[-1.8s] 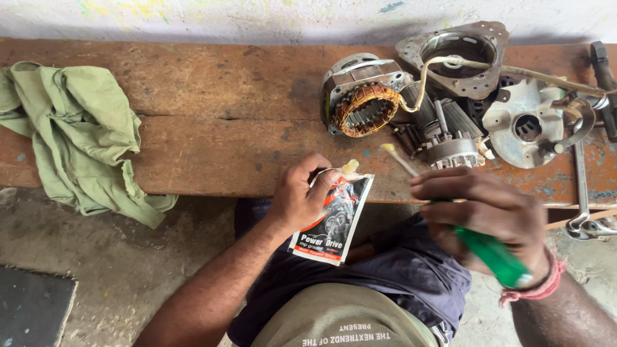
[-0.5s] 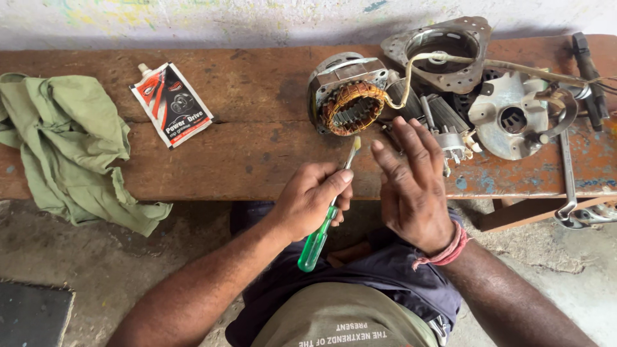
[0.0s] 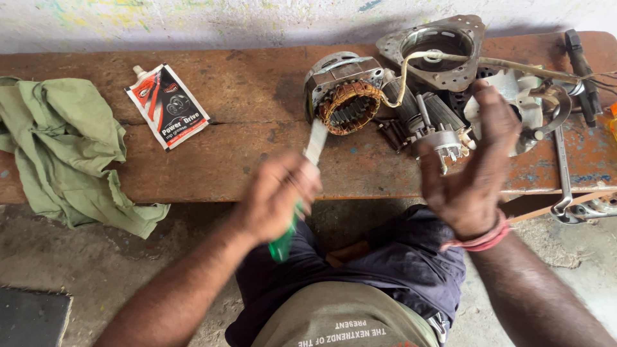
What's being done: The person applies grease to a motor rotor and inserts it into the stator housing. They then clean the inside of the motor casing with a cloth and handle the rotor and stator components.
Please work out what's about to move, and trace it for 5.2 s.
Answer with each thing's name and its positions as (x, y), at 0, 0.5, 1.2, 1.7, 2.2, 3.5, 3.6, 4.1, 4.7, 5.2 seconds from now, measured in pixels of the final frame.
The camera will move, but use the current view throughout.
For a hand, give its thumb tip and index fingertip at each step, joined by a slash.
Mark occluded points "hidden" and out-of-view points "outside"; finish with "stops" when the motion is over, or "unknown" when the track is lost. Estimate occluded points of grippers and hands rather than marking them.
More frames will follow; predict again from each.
green-handled screwdriver: (294, 207) (212, 80) (188, 114) stops
silver rotor with shaft: (440, 143) (440, 143) (432, 161) (365, 163) (365, 166) (350, 161) (352, 162) (357, 164) (349, 164) (345, 164)
left hand: (308, 173)/(314, 186) (212, 93)/(198, 88) (353, 181)/(347, 151) (385, 187)/(369, 150) (385, 189)/(365, 153) (355, 162)/(359, 155) (362, 170)/(358, 157) (374, 183)/(355, 135) (348, 158)/(356, 149) (337, 148)/(355, 149)
right hand: (427, 139)/(490, 96) (431, 161)/(459, 93) (407, 185)/(491, 131) (422, 172)/(436, 142) (428, 159)/(439, 128) (405, 161)/(432, 121) (393, 169)/(414, 135) (393, 180)/(390, 142) (385, 174)/(397, 143) (386, 171)/(391, 137)

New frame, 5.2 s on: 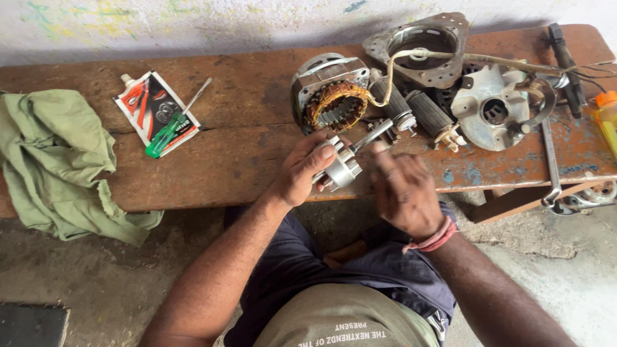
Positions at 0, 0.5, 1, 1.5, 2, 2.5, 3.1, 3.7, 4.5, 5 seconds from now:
Power Drive grease pouch: (155, 110) (155, 110) (155, 110) (155, 110) (155, 110) (155, 110) (155, 110) (167, 112) (118, 62) (275, 208)
silver rotor with shaft: (338, 164) (338, 169) (343, 169) (346, 166) (348, 167) (273, 153) (259, 109) (253, 113) stops
left hand: (328, 148)/(347, 149) (344, 184)/(343, 147) (361, 188)/(348, 143) (360, 185)/(351, 142) (363, 186)/(353, 144) (290, 159)/(262, 131) (282, 125)/(249, 88) (159, 92)/(112, 64) (114, 75)/(102, 52) (302, 163)/(303, 141)
right hand: (379, 169)/(382, 135) (396, 171)/(384, 140) (402, 179)/(378, 163) (401, 169)/(393, 131) (400, 168)/(399, 125) (400, 163)/(420, 127) (400, 163)/(413, 133) (401, 167)/(414, 134) (399, 189)/(395, 138) (370, 197)/(325, 120)

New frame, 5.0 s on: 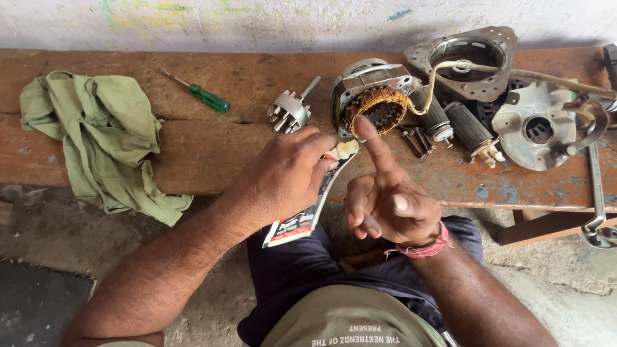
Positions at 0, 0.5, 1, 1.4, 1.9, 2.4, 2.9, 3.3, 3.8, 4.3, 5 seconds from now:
Power Drive grease pouch: (307, 204) (315, 214) (316, 211) (320, 224) (315, 210) (327, 212) (176, 114) (178, 123) stops
silver rotor with shaft: (289, 111) (289, 111) (289, 111) (289, 111) (289, 111) (289, 111) (289, 111) (291, 109) (290, 103) (384, 185) (431, 164)
left hand: (333, 164)/(336, 143) (338, 162)/(338, 149) (332, 157)/(326, 152) (342, 167)/(330, 168) (326, 157)/(322, 152) (336, 160)/(335, 148) (171, 76)/(170, 63) (304, 120)/(272, 85) (301, 98)/(295, 96) (390, 196)/(347, 125) (363, 88)/(358, 53)
right hand: (399, 204)/(360, 124) (380, 204)/(357, 131) (389, 189)/(385, 120) (336, 195)/(365, 121) (420, 201)/(371, 146) (411, 187)/(350, 146) (430, 179)/(444, 142) (434, 173)/(446, 141) (418, 179)/(438, 143) (352, 214)/(419, 159) (398, 172)/(468, 140)

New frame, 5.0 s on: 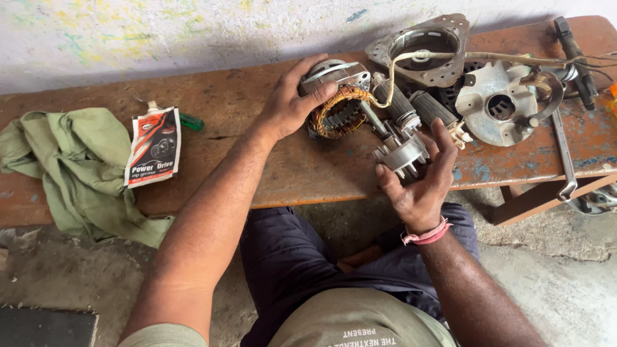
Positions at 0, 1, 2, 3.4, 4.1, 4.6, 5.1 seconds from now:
silver rotor with shaft: (401, 153) (355, 98) (345, 101) (340, 102) (336, 93) (338, 95) (333, 96)
left hand: (334, 89)/(326, 57) (321, 68)/(329, 69) (325, 71)/(332, 72) (327, 74)/(331, 71) (324, 71)/(326, 71) stops
right hand: (380, 166)/(440, 126) (357, 128)/(387, 69) (349, 134)/(376, 89) (344, 142)/(370, 94) (340, 133)/(359, 87) (343, 132)/(348, 89) (338, 134)/(346, 92)

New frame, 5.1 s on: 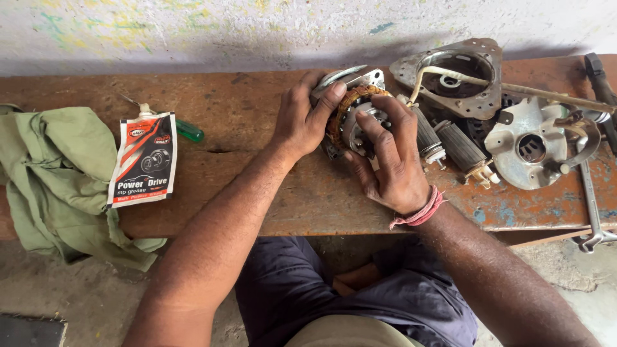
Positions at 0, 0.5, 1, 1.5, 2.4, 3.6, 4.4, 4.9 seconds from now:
left hand: (337, 87)/(338, 82) (338, 85)/(338, 78) (338, 85)/(336, 80) (339, 87)/(338, 82) (340, 86)/(338, 79) (341, 87)/(337, 78) (334, 92)/(341, 71) (330, 69)/(345, 72)
right hand: (348, 153)/(365, 113) (351, 152)/(365, 112) (341, 162)/(384, 109) (343, 157)/(389, 113) (343, 157)/(372, 108) (340, 152)/(382, 108) (391, 122)/(407, 61) (378, 132)/(367, 69)

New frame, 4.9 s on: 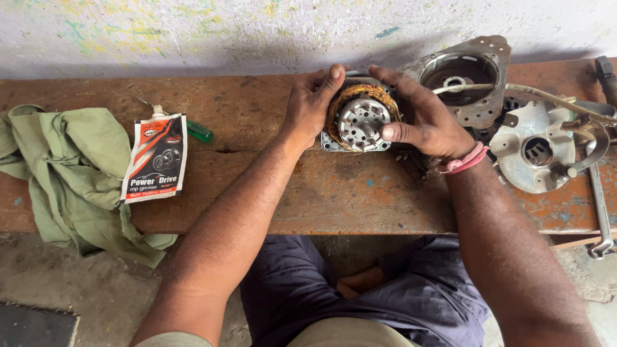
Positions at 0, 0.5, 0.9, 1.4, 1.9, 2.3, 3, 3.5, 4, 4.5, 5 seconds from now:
left hand: (337, 73)/(352, 76) (353, 135)/(341, 66) (355, 123)/(340, 68) (358, 119)/(340, 71) (350, 110)/(337, 58) (357, 124)/(342, 58) (353, 130)/(343, 65) (347, 118)/(333, 67) (324, 80)/(341, 74) (326, 81)/(341, 73) (329, 82)/(342, 73)
right hand: (383, 134)/(373, 72) (385, 138)/(375, 75) (374, 132)/(374, 77) (377, 125)/(375, 78) (387, 128)/(376, 71) (382, 136)/(375, 75) (384, 138)/(378, 70) (345, 158)/(370, 99) (361, 153)/(369, 95) (357, 151)/(366, 101) (349, 150)/(360, 102)

